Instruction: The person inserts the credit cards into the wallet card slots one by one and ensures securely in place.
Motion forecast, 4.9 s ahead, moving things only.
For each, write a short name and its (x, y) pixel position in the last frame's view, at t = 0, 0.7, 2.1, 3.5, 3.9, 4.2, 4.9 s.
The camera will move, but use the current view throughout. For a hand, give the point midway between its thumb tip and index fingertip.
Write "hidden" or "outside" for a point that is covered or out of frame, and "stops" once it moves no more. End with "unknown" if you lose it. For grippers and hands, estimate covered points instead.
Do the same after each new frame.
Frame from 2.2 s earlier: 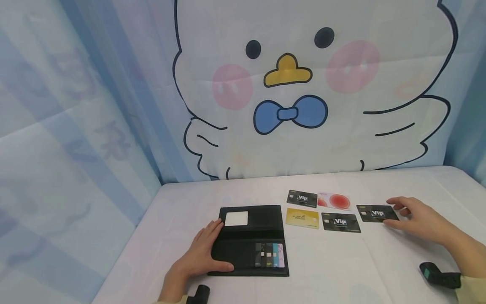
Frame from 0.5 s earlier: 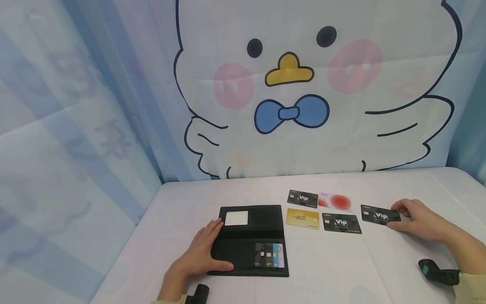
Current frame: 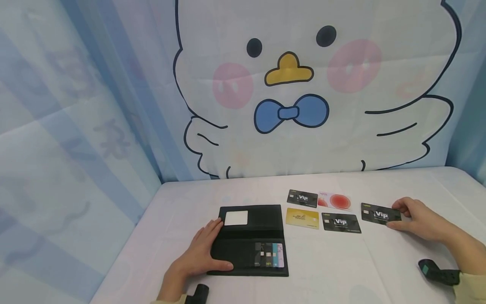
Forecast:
black VIP card: (380, 215) (381, 214) (366, 208) (307, 212) (297, 213) (292, 213) (287, 215)
right hand: (390, 214) (388, 213) (371, 208) (312, 211) (302, 212) (297, 212) (292, 213)

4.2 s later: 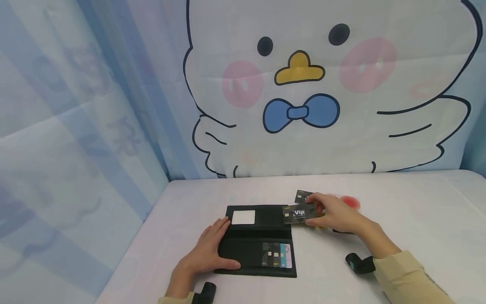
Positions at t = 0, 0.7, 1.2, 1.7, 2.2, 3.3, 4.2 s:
black VIP card: (300, 214) (295, 216) (288, 216) (285, 216) stops
right hand: (305, 212) (300, 214) (294, 215) (286, 216) (294, 217) (288, 217) (287, 217)

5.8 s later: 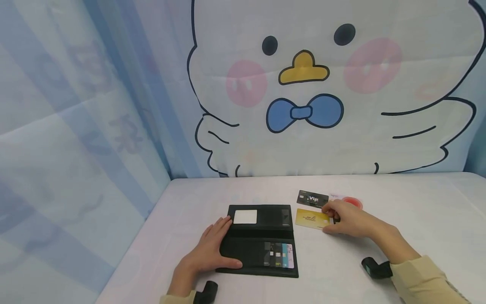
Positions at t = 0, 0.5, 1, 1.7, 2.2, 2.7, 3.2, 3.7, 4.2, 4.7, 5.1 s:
gold card: (313, 219) (313, 219) (312, 220) (311, 220) (311, 221) (311, 222) (310, 222) (310, 218) (308, 213) (300, 214) (298, 212)
right hand: (322, 221) (322, 222) (321, 221) (321, 220) (320, 222) (320, 223) (320, 222) (319, 218) (317, 213) (308, 214) (306, 210)

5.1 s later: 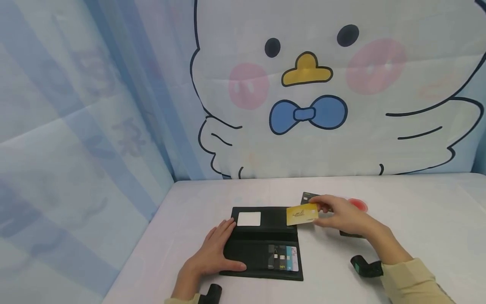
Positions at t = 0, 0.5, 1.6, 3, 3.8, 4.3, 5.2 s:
gold card: (302, 215) (298, 215) (297, 215) (292, 219) (289, 218) (286, 218) (285, 219)
right hand: (310, 212) (305, 211) (305, 212) (303, 220) (296, 219) (291, 219) (286, 218)

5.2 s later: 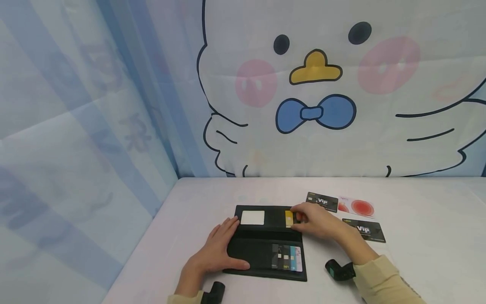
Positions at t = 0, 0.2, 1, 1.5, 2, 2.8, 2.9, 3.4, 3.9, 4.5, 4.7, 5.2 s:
black VIP card: (364, 230) (364, 230) (364, 230) (364, 230) (364, 230) (368, 231) (368, 230) (371, 229) (369, 228) (354, 221) (345, 219) (333, 216)
right hand: (291, 219) (292, 218) (321, 222) (351, 225) (370, 227) (373, 229) (373, 229) (374, 227) (373, 227) (355, 221) (347, 218) (331, 214)

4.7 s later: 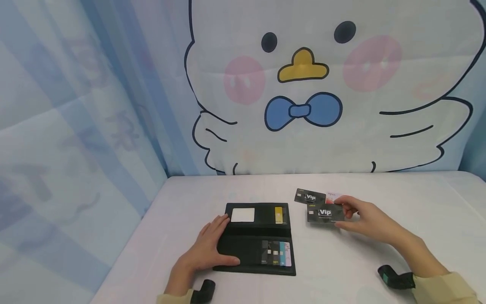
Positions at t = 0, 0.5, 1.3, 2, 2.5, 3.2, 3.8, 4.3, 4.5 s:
black VIP card: (326, 214) (312, 210) (290, 209) (285, 211) (284, 211) (281, 214) (280, 215) (275, 213) (275, 214)
right hand: (334, 213) (319, 209) (297, 207) (292, 209) (291, 210) (292, 215) (290, 215) (280, 214) (279, 214)

